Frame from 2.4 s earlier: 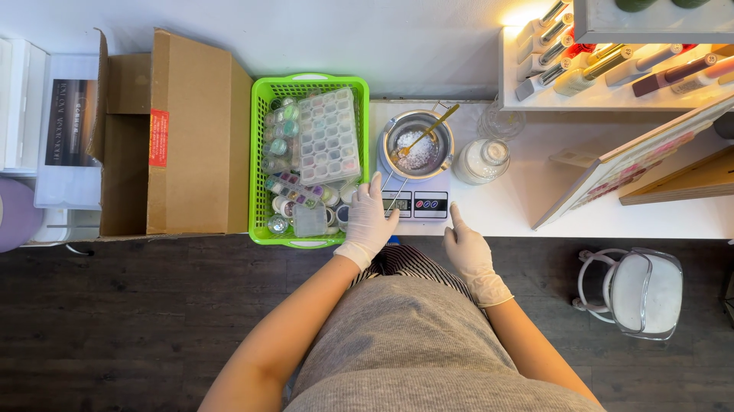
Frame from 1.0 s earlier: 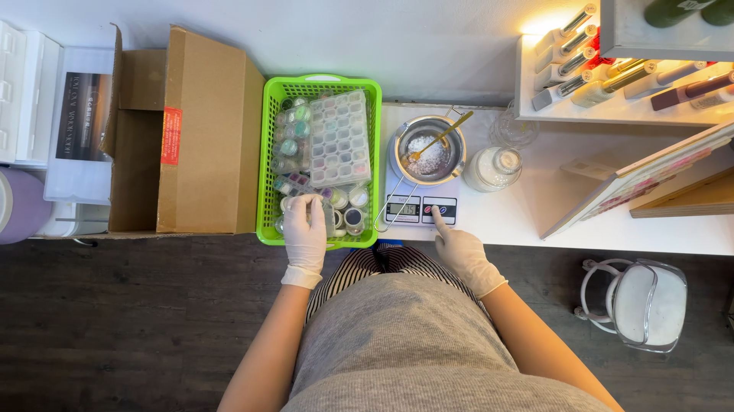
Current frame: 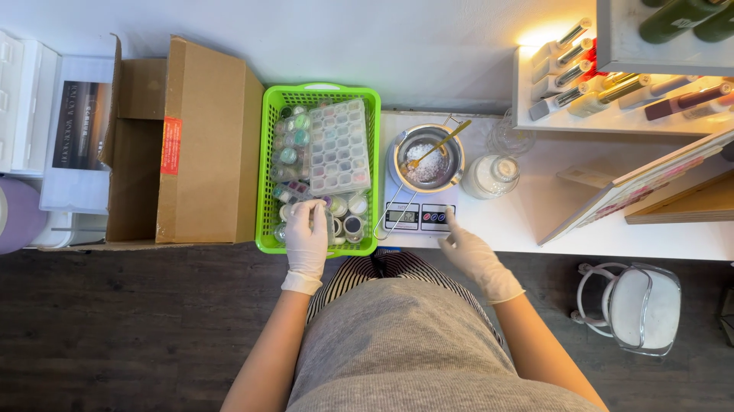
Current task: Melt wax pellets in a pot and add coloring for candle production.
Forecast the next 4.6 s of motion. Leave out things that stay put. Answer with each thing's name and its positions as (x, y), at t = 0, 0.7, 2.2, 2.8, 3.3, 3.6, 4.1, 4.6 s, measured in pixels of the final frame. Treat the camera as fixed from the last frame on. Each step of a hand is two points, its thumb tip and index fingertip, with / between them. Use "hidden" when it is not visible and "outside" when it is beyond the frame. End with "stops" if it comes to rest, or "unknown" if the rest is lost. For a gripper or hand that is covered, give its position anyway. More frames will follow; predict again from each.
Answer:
steel melting pot with wax pellets: (425, 158) (425, 158) (425, 158) (425, 158) (425, 158) (425, 158) (425, 158) (430, 176)
long gold stirring spoon: (439, 144) (439, 144) (439, 144) (439, 144) (439, 144) (439, 144) (439, 144) (450, 165)
left hand: (321, 207)/(322, 204) (332, 203)/(333, 201) (332, 203)/(332, 200) (334, 206)/(335, 203) (337, 206)/(338, 203) (347, 208)/(347, 205) (399, 220)/(389, 179) (377, 226)/(373, 215)
right hand: (440, 242)/(450, 206) (440, 249)/(440, 219) (434, 248)/(435, 213) (433, 249)/(437, 216) (434, 250)/(441, 219) (432, 251)/(440, 221) (426, 259)/(435, 222) (437, 261)/(444, 234)

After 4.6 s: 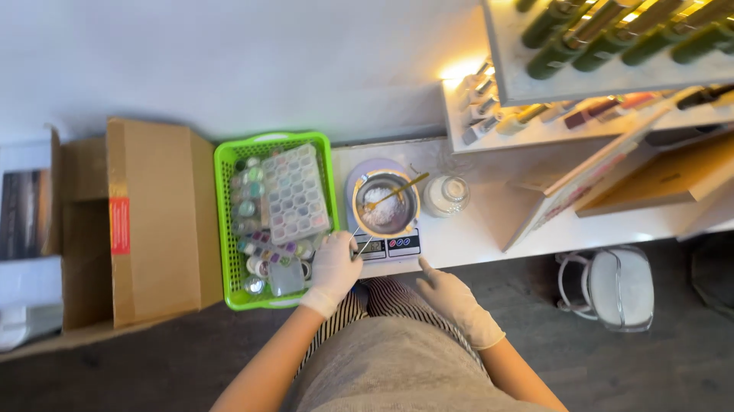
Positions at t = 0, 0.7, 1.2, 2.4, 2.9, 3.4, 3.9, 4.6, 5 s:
steel melting pot with wax pellets: (384, 204) outside outside outside outside outside outside outside outside
long gold stirring spoon: (395, 192) outside outside outside outside outside outside outside outside
left hand: (356, 259)/(352, 248) (421, 403)/(434, 399) outside outside outside outside outside outside outside
right hand: (420, 283)/(422, 256) outside outside outside outside outside outside outside outside

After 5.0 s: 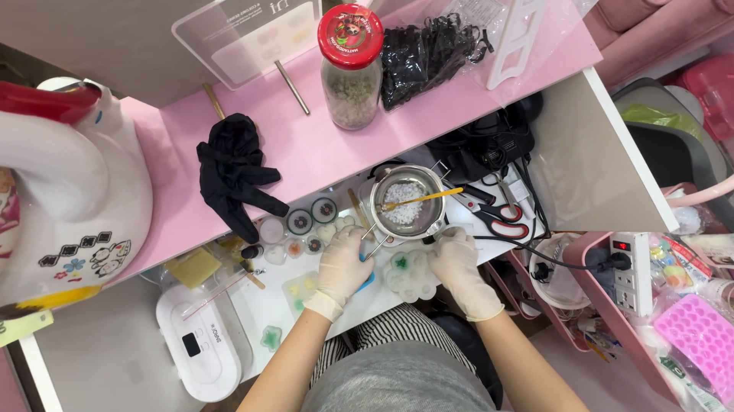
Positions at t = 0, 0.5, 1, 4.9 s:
left hand: (368, 257)/(365, 233) (368, 263)/(344, 231) (336, 280)/(318, 255) (391, 242)/(382, 222)

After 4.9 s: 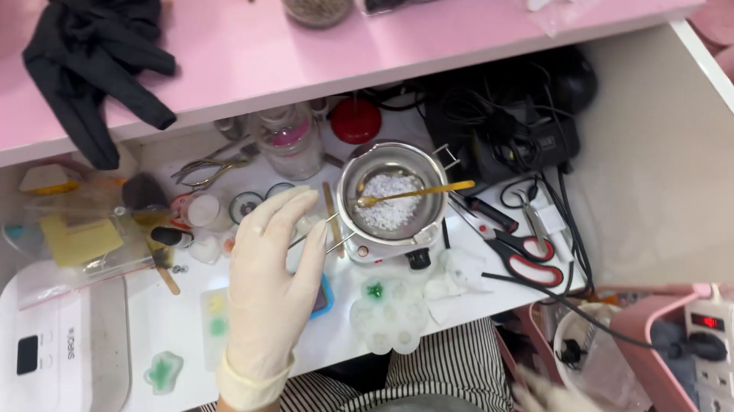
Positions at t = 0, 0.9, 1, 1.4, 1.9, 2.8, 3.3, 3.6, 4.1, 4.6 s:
clear bag of small dye bottles: outside outside outside outside outside (551, 271) (544, 273) (551, 269) (572, 273) (533, 237)
small pink-capped dye bottle: hidden hidden hidden hidden (704, 298) (526, 232) (524, 250) (530, 248) (557, 265) (573, 229)
left hand: (323, 234)/(310, 198) (447, 333)/(460, 295) (447, 337)/(462, 300) (444, 340)/(460, 305) (538, 336)/(529, 272) (522, 265)/(523, 244) (524, 285)/(521, 261) (527, 278)/(530, 251) (541, 292)/(551, 272) (522, 255)/(510, 226)

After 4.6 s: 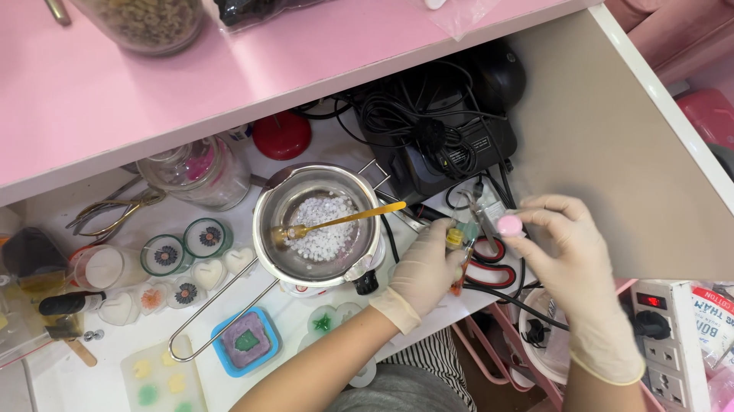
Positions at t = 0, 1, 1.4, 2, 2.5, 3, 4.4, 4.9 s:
small pink-capped dye bottle: (509, 227) (486, 215) (493, 209) (478, 226) (470, 219) (479, 220) (464, 261) (359, 357)
left hand: (464, 256)/(453, 225) (458, 240)/(460, 222) (454, 237)/(459, 221) (456, 237)/(460, 218) (448, 227)/(456, 212) (454, 229)/(469, 211) (470, 272)/(461, 235) (374, 375)/(367, 343)
right hand: (505, 240)/(515, 219) (497, 217)/(494, 204) (505, 217)/(500, 201) (499, 227)/(481, 215) (487, 226)/(477, 206) (490, 226)/(484, 205) (481, 249)/(473, 243) (447, 280)/(441, 268)

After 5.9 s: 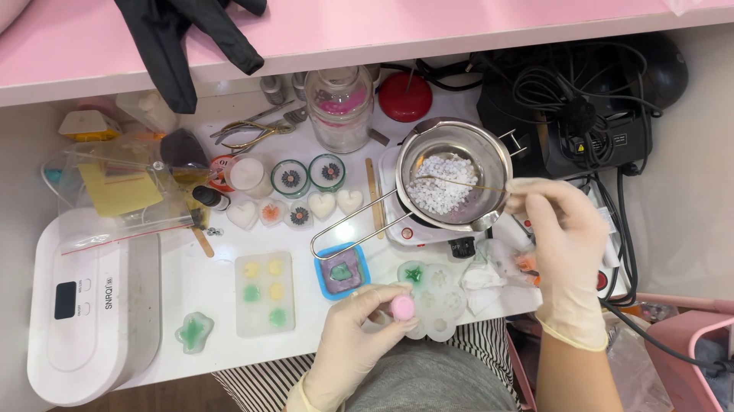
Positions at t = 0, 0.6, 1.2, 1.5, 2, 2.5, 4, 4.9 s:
long gold stirring spoon: (470, 185) (483, 191) (484, 192) (484, 192) (484, 192) (484, 192) (484, 192) hidden
small pink-capped dye bottle: (401, 308) (433, 284) (449, 279) (440, 269) (442, 262) (442, 262) (449, 283) (474, 188)
left hand: (414, 325)/(408, 293) (445, 302)/(438, 268) (460, 292)/(454, 263) (456, 282)/(447, 265) (454, 273)/(445, 260) (461, 273)/(448, 261) (469, 294)/(449, 282) (497, 201)/(476, 193)
right hand: (530, 194)/(520, 188) (524, 211)/(517, 197) (451, 298)/(450, 250) (444, 280)/(441, 242) (445, 270)/(446, 235) (455, 274)/(446, 235) (454, 295)/(445, 258) (488, 178)/(479, 160)

